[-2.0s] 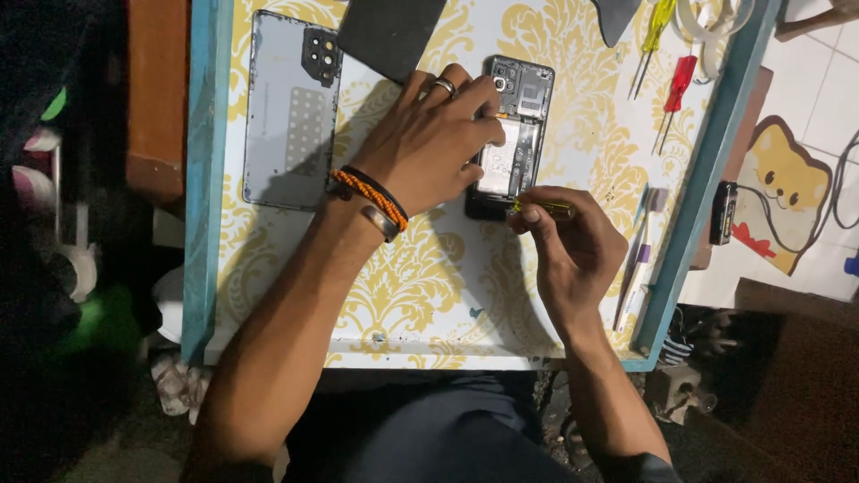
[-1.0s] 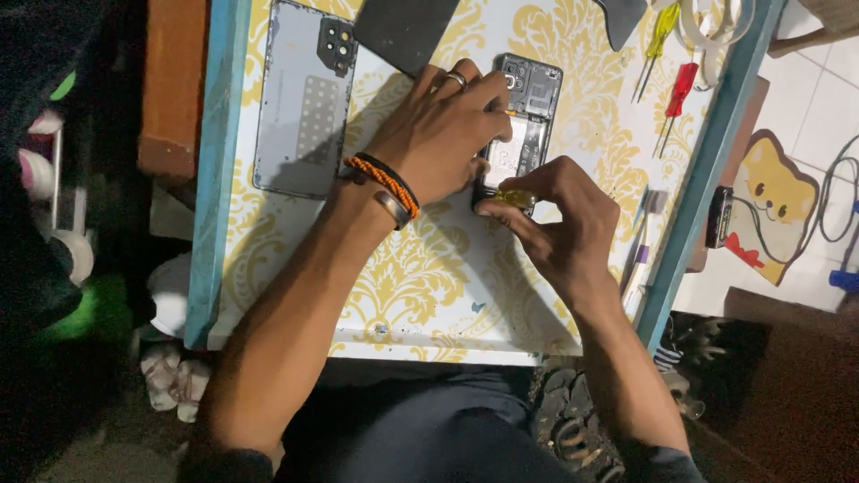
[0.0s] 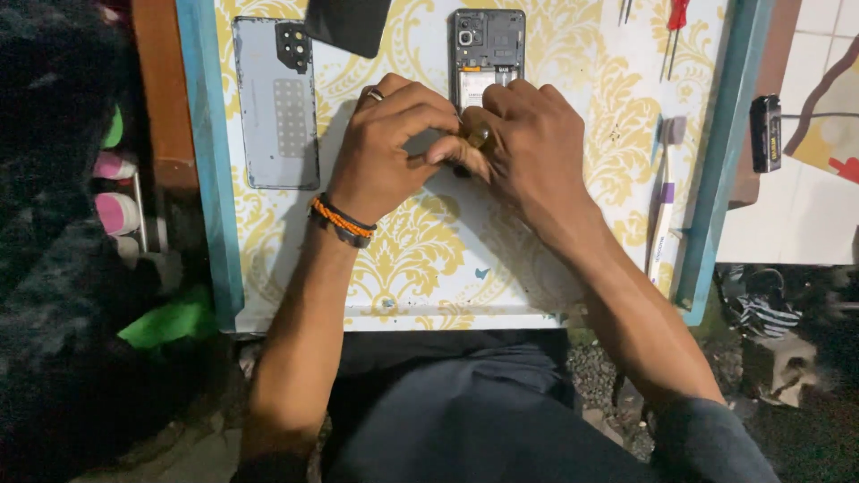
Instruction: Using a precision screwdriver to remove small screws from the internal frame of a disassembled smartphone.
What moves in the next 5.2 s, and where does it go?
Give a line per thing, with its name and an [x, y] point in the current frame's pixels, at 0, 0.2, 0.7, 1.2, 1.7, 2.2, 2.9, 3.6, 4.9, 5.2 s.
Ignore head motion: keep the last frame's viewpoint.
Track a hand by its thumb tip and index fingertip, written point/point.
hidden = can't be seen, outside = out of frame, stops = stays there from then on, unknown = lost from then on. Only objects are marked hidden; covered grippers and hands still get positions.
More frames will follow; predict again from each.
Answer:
yellow-handled precision screwdriver with black shaft: [475, 136] [472, 123] [476, 141] [485, 142] [486, 142] [492, 122] [492, 112] [479, 106] [480, 108] [486, 110]
left hand: [443, 131]/[453, 132] [447, 138]/[456, 131] [469, 152]/[464, 129] [484, 152]/[468, 139] [482, 148]/[466, 149] [473, 150]/[480, 100] [471, 128]/[474, 99] [462, 120]/[469, 102] [484, 115]/[453, 123] [479, 114]/[473, 113]
right hand: [430, 145]/[483, 140] [467, 143]/[471, 97] [469, 152]/[488, 130] [464, 158]/[474, 131] [476, 150]/[466, 140] [484, 137]/[471, 105] [466, 129]/[495, 107] [478, 123]/[477, 91] [469, 128]/[467, 93] [478, 121]/[466, 101]

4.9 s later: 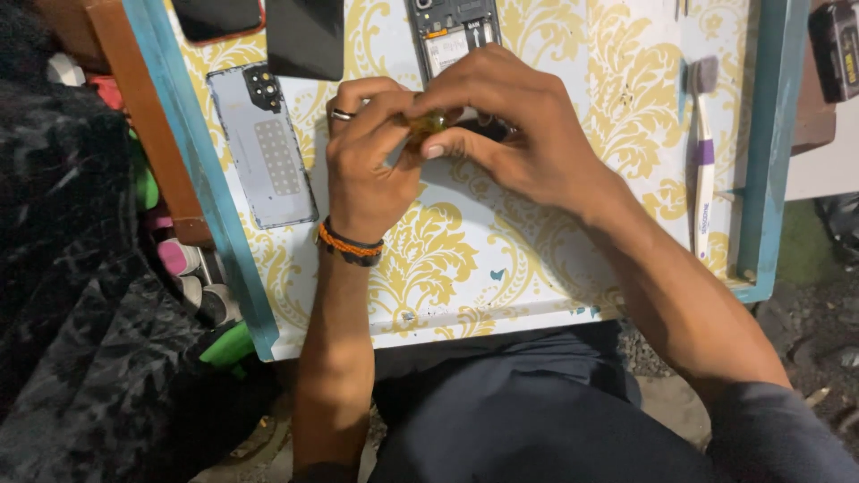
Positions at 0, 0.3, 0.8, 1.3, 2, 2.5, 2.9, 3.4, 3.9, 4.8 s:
yellow-handled precision screwdriver with black shaft: [429, 125] [435, 125] [429, 128] [432, 130] [755, 102] [691, 126] [692, 122] [677, 166] [650, 203] [650, 201]
left hand: [438, 129]/[418, 137] [437, 126]/[436, 123] [458, 153]/[445, 115] [456, 149]/[442, 118] [452, 157]/[447, 103] [451, 158]/[448, 104] [450, 157]/[447, 103] [528, 157]/[520, 148] [579, 177]/[568, 181] [557, 182]/[551, 182]
right hand: [420, 149]/[413, 111] [426, 142]/[414, 120] [418, 147]/[414, 119] [420, 145]/[413, 128] [797, 123]/[827, 72] [712, 142]/[717, 121] [716, 141]/[721, 117] [727, 183]/[722, 161] [698, 222]/[688, 199] [698, 212]/[685, 197]

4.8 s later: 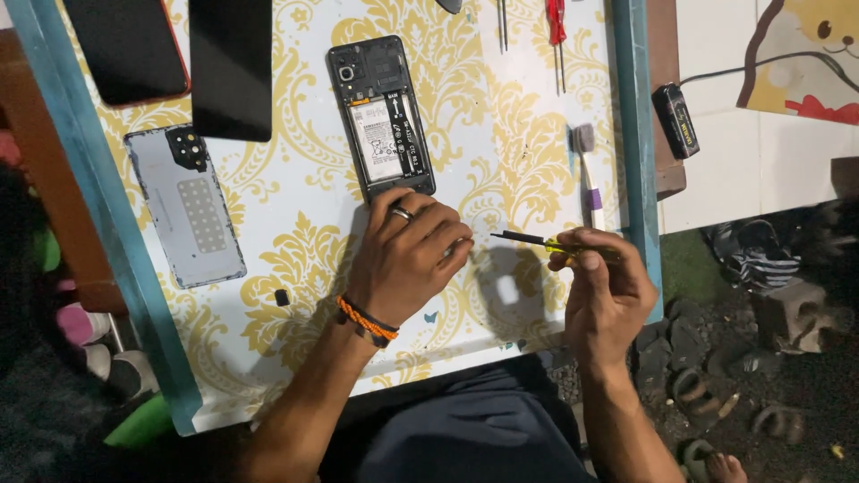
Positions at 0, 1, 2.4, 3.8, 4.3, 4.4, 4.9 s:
yellow-handled precision screwdriver with black shaft: [553, 244] [546, 251] [529, 250] [445, 186] [426, 192] [430, 186] [441, 180]
left hand: [473, 231]/[467, 231] [484, 244]/[481, 244] [473, 246]/[469, 227] [381, 188]/[386, 171] [381, 190]/[385, 172] [378, 192]/[381, 171] [438, 183]/[430, 179]
right hand: [590, 252]/[580, 240] [583, 253]/[574, 242] [555, 251]/[555, 245] [447, 182]/[452, 172] [410, 199]/[418, 183] [410, 189]/[430, 177] [404, 191]/[455, 183]

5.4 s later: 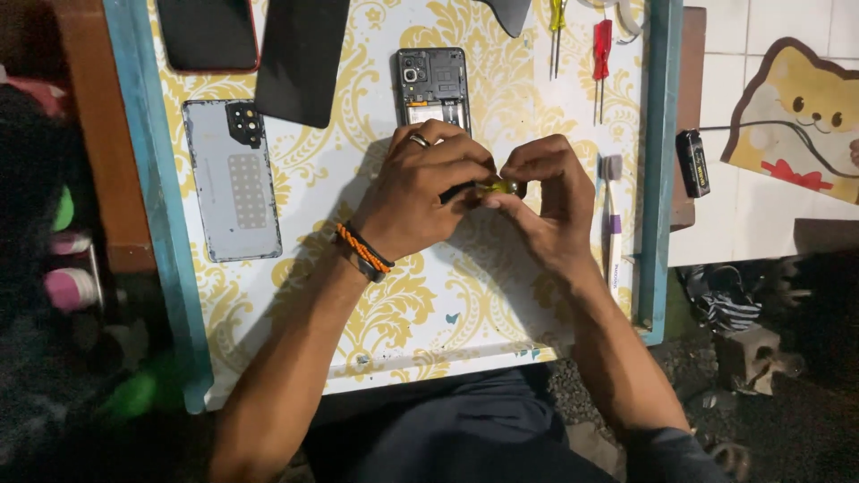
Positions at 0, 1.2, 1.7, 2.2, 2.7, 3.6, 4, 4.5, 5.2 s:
yellow-handled precision screwdriver with black shaft: [495, 186] [498, 193] [499, 197] [492, 195] [490, 189] [510, 195] stops
left hand: [486, 188]/[488, 190] [486, 192]/[483, 195] [496, 201]/[495, 199] [472, 186]/[485, 186] [480, 187]/[486, 188] [455, 190]/[474, 167] stops
right hand: [489, 195]/[507, 168] [505, 198]/[494, 169] [507, 203]/[498, 172] [508, 208]/[495, 171] [505, 203]/[499, 167] [513, 197]/[507, 176] [498, 206]/[519, 176] stops

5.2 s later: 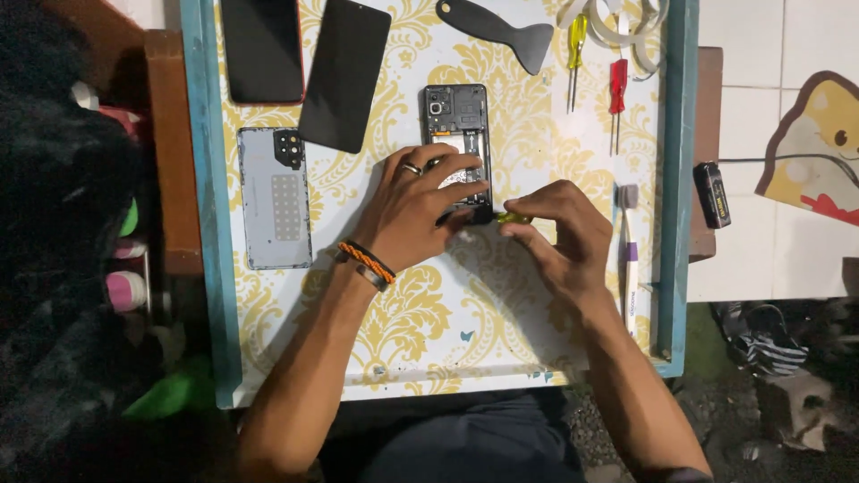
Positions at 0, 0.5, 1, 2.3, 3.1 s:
yellow-handled precision screwdriver with black shaft: [511, 217] [507, 218] [506, 213] [622, 240] [611, 275]
left hand: [467, 211]/[486, 190] [467, 212]/[484, 191] [467, 212]/[483, 191] [468, 210]/[485, 189] [468, 191]/[481, 188]
right hand: [502, 226]/[511, 202] [512, 228]/[505, 208] [504, 219]/[501, 192] [639, 244]/[656, 225] [644, 284]/[652, 270]

